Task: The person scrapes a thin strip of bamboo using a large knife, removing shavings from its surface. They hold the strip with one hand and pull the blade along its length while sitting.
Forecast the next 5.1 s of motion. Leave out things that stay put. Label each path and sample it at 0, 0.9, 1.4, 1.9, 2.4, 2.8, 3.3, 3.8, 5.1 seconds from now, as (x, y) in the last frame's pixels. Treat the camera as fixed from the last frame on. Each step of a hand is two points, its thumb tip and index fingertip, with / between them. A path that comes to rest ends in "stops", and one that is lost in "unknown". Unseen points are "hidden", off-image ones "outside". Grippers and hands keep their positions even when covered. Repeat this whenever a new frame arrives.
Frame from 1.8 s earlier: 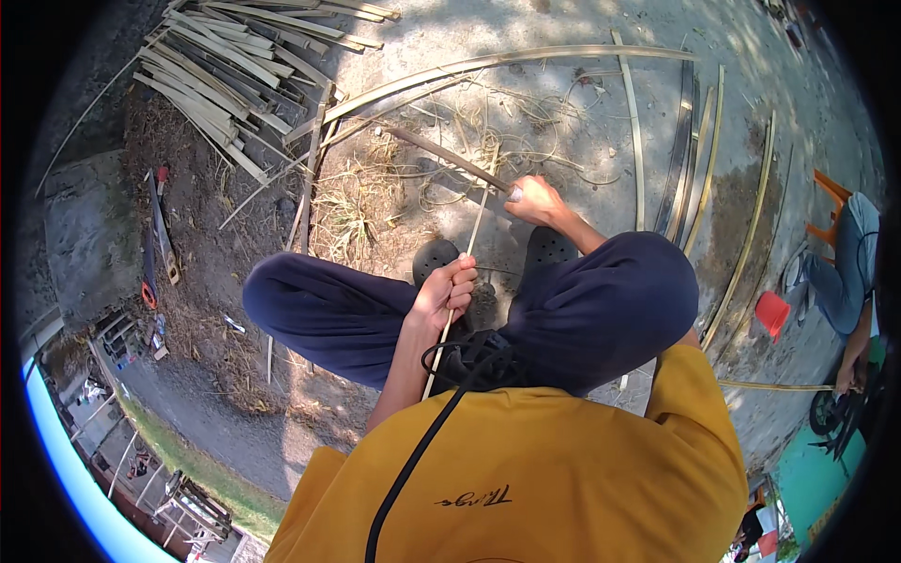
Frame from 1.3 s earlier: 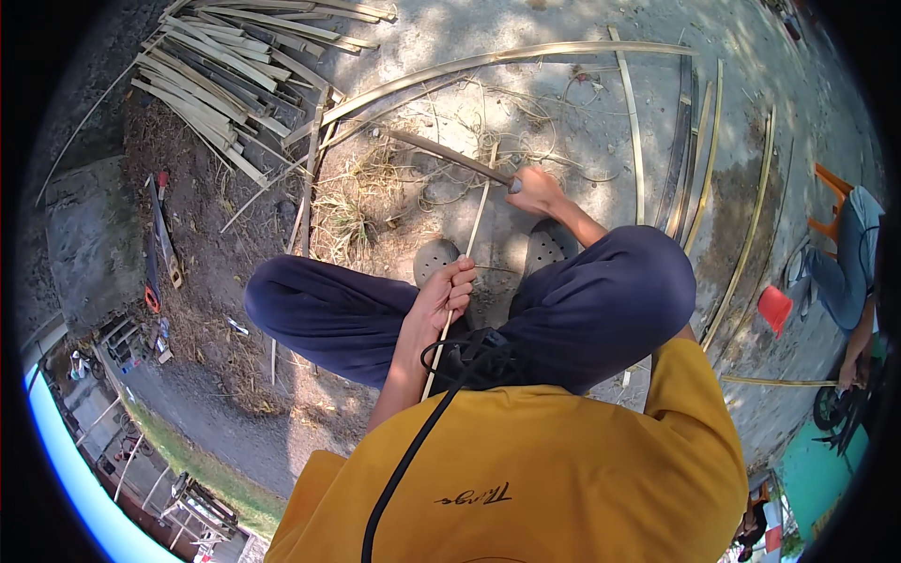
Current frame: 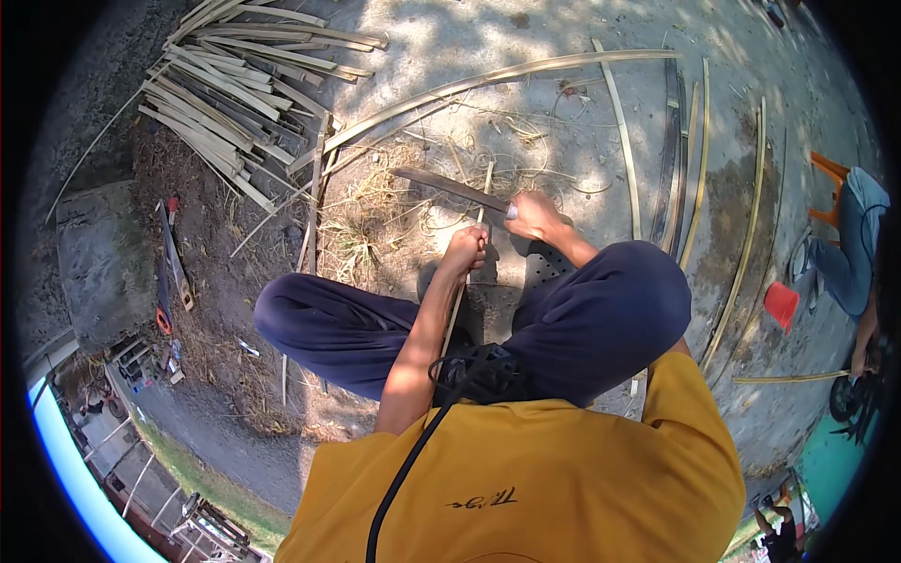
large knife: (465, 191) (462, 198) (463, 179) (450, 175) (462, 138) (549, 126) (531, 163) (526, 163) (537, 150)
thin bamboo strip: (466, 270) (461, 286) (464, 299) (460, 289) (460, 262) (426, 252) (397, 236) (389, 226) (454, 262)
left hand: (480, 218)/(484, 232) (478, 229)/(472, 234) (484, 236)/(474, 245) (472, 229)/(471, 245) (469, 217)/(472, 237) (425, 205)/(440, 218) (388, 210)/(415, 229) (377, 210)/(412, 227) (471, 228)/(446, 212)
right hand: (511, 217)/(516, 210) (506, 224)/(510, 215) (508, 205)/(512, 194) (499, 211)/(505, 207) (506, 174)/(513, 163) (553, 176)/(560, 182) (556, 210)/(566, 208) (552, 214)/(563, 213) (551, 202)/(567, 209)

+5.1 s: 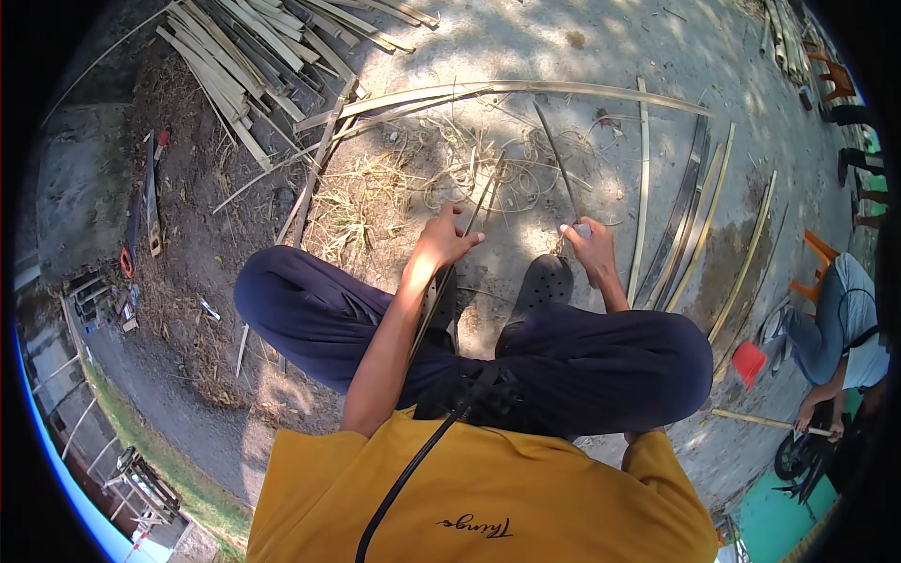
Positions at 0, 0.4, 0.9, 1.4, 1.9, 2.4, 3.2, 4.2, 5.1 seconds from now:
large knife: (562, 170) (549, 166) (525, 162) (480, 207) (468, 207) (473, 202) (461, 204) (471, 198) (450, 208)
thin bamboo strip: (453, 263) (444, 280) (463, 245) (477, 230) (482, 231) (483, 233) (479, 232) (466, 257) (451, 263)
left hand: (479, 232)/(456, 210) (446, 296)/(429, 287) (461, 245)/(461, 247) (477, 229)/(483, 233) (483, 225)/(484, 227) (482, 233)/(483, 241) (479, 228)/(482, 239) (465, 257)/(467, 268) (447, 265)/(448, 280)
right hand: (564, 225)/(576, 235) (560, 223)/(573, 229) (545, 221)/(560, 226) (510, 242)/(527, 239) (503, 240)/(523, 240) (506, 232)/(519, 236) (500, 232)/(515, 227) (511, 226)/(524, 230) (491, 238)/(507, 238)

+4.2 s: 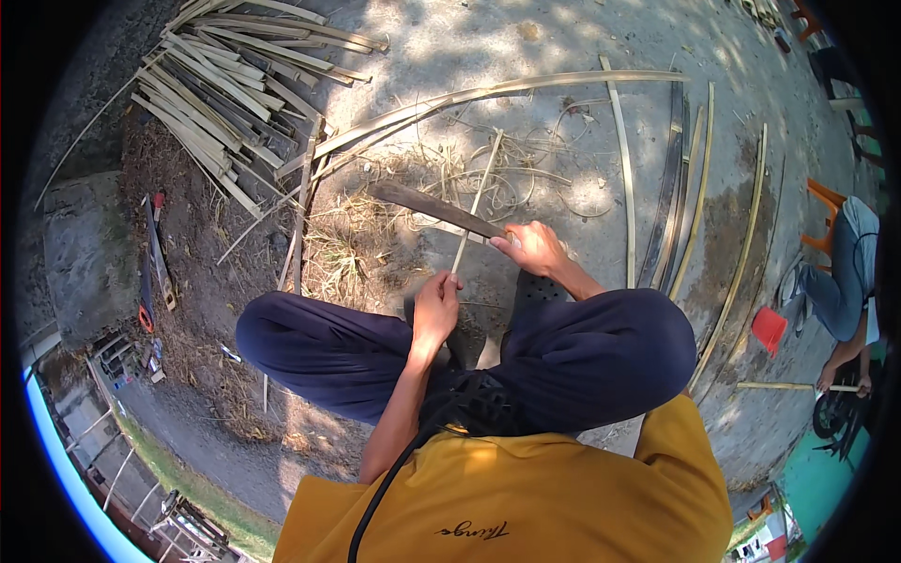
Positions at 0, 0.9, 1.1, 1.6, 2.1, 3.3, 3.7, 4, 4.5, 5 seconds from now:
large knife: (450, 214) (431, 227) (432, 240) (440, 225) (443, 199) (437, 210) (436, 218) (467, 160) (445, 193) (439, 221)
thin bamboo strip: (453, 273) (440, 281) (457, 260) (455, 257) (453, 261) (454, 258) (450, 268) (455, 284) (440, 288) (438, 290)
left hand: (452, 273)/(456, 284) (436, 284)/(440, 298) (454, 254)/(458, 256) (455, 257)/(456, 263) (453, 264)/(451, 269) (453, 243)/(457, 250) (446, 264)/(450, 272) (450, 284)/(454, 292) (441, 285)/(441, 292) (437, 292)/(434, 298)
right hand: (493, 236)/(509, 236) (474, 250)/(494, 246) (477, 262)/(494, 257) (482, 240)/(502, 243) (487, 229)/(507, 230) (482, 234)/(499, 231) (481, 238)/(498, 235) (494, 197)/(511, 206) (482, 220)/(501, 218) (482, 234)/(499, 236)

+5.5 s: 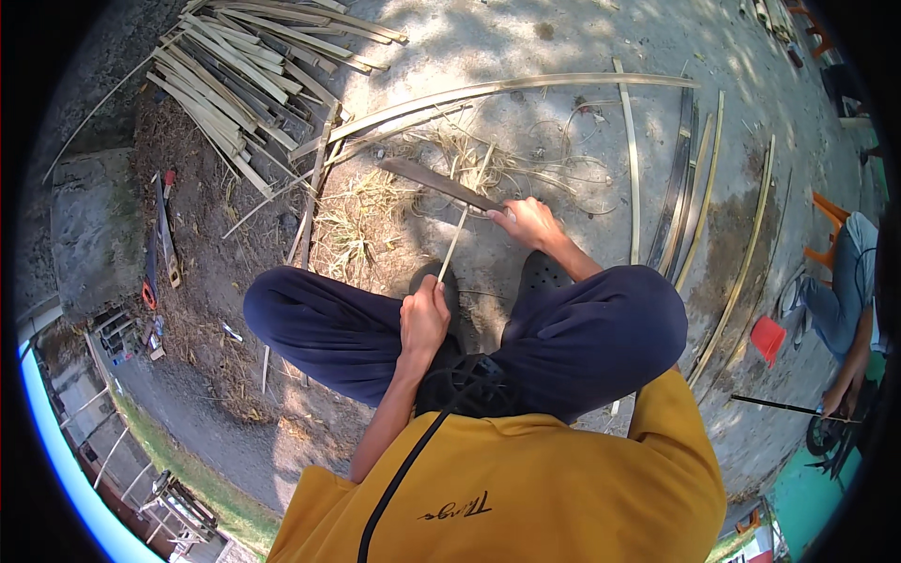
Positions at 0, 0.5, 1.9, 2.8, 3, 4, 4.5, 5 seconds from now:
large knife: (450, 187) (453, 177) (471, 162) (562, 172) (560, 176) (548, 197) stops
thin bamboo strip: (439, 281) (433, 297) (427, 316) (393, 194) (410, 194) (459, 195) (479, 195) (470, 200)
left hand: (440, 279)/(438, 284) (434, 293)/(431, 302) (418, 336)/(416, 340) (391, 199)/(400, 218) (400, 189)/(426, 206) (463, 196)/(476, 191) (477, 195)/(490, 190) (472, 206)/(477, 186)
right hand: (488, 217)/(507, 216) (487, 205)/(507, 213) (497, 191)/(516, 198) (565, 207)/(581, 219) (564, 211)/(582, 219) (520, 57)/(524, 33) (547, 87)/(564, 71) (531, 114)/(513, 90)

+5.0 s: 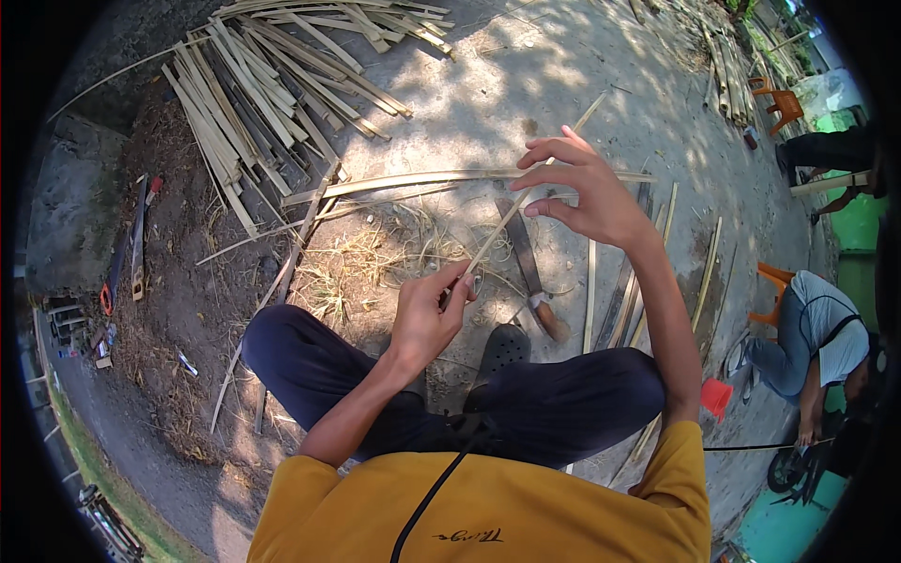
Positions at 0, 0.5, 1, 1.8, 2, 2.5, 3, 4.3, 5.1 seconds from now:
large knife: (531, 274) (531, 274) (531, 274) (527, 260) (528, 260) (536, 249) (528, 244) (530, 250) (462, 292)
thin bamboo strip: (469, 270) (462, 272) (402, 240) (353, 247) (356, 246) (391, 255) (408, 251) (441, 304) (458, 312)
left hand: (468, 275)/(472, 259) (465, 275)/(468, 257) (410, 246)/(412, 234) (360, 242)/(361, 233) (362, 245)/(365, 233) (385, 247)/(397, 261) (388, 275)/(400, 316) (448, 300)/(454, 294) (463, 304)/(468, 318)
right hand: (530, 205)/(519, 183) (518, 205)/(514, 196) (545, 190)/(540, 168) (536, 311)/(553, 280) (536, 306)/(551, 273) (543, 292)/(558, 257) (542, 298)/(539, 253) (537, 286)/(548, 261) (494, 313)/(499, 293)

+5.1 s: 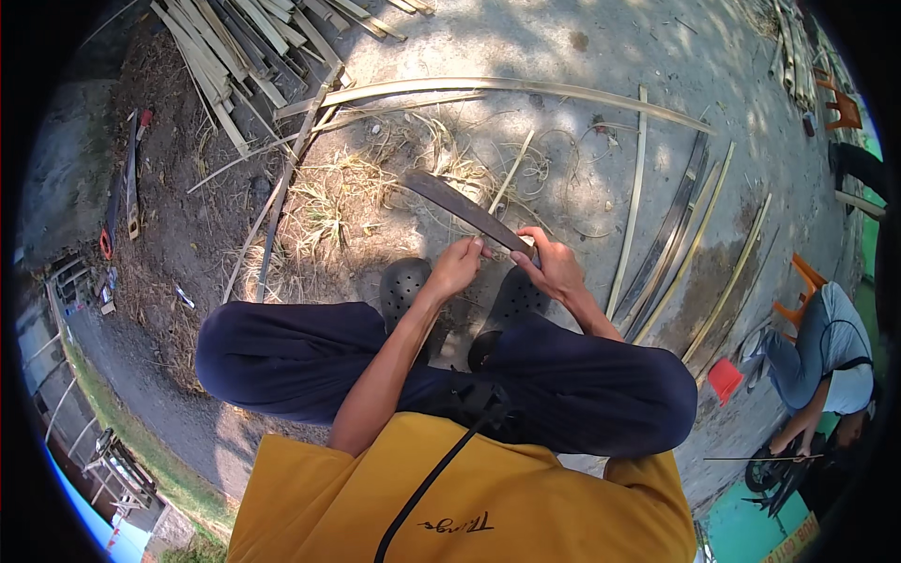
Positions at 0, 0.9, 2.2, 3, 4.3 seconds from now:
large knife: (481, 220) (487, 181) (461, 217) (475, 190) (467, 202)
thin bamboo strip: (474, 242) (477, 263) (462, 277) stops
left hand: (480, 234)/(486, 250) (486, 243)/(484, 263) (481, 242)/(471, 258) (478, 254)/(472, 273) (472, 259)/(466, 278)
right hand: (517, 249)/(525, 227) (519, 221)/(530, 212) (500, 245)/(512, 235) (509, 227)/(520, 218) (501, 240)/(510, 231)

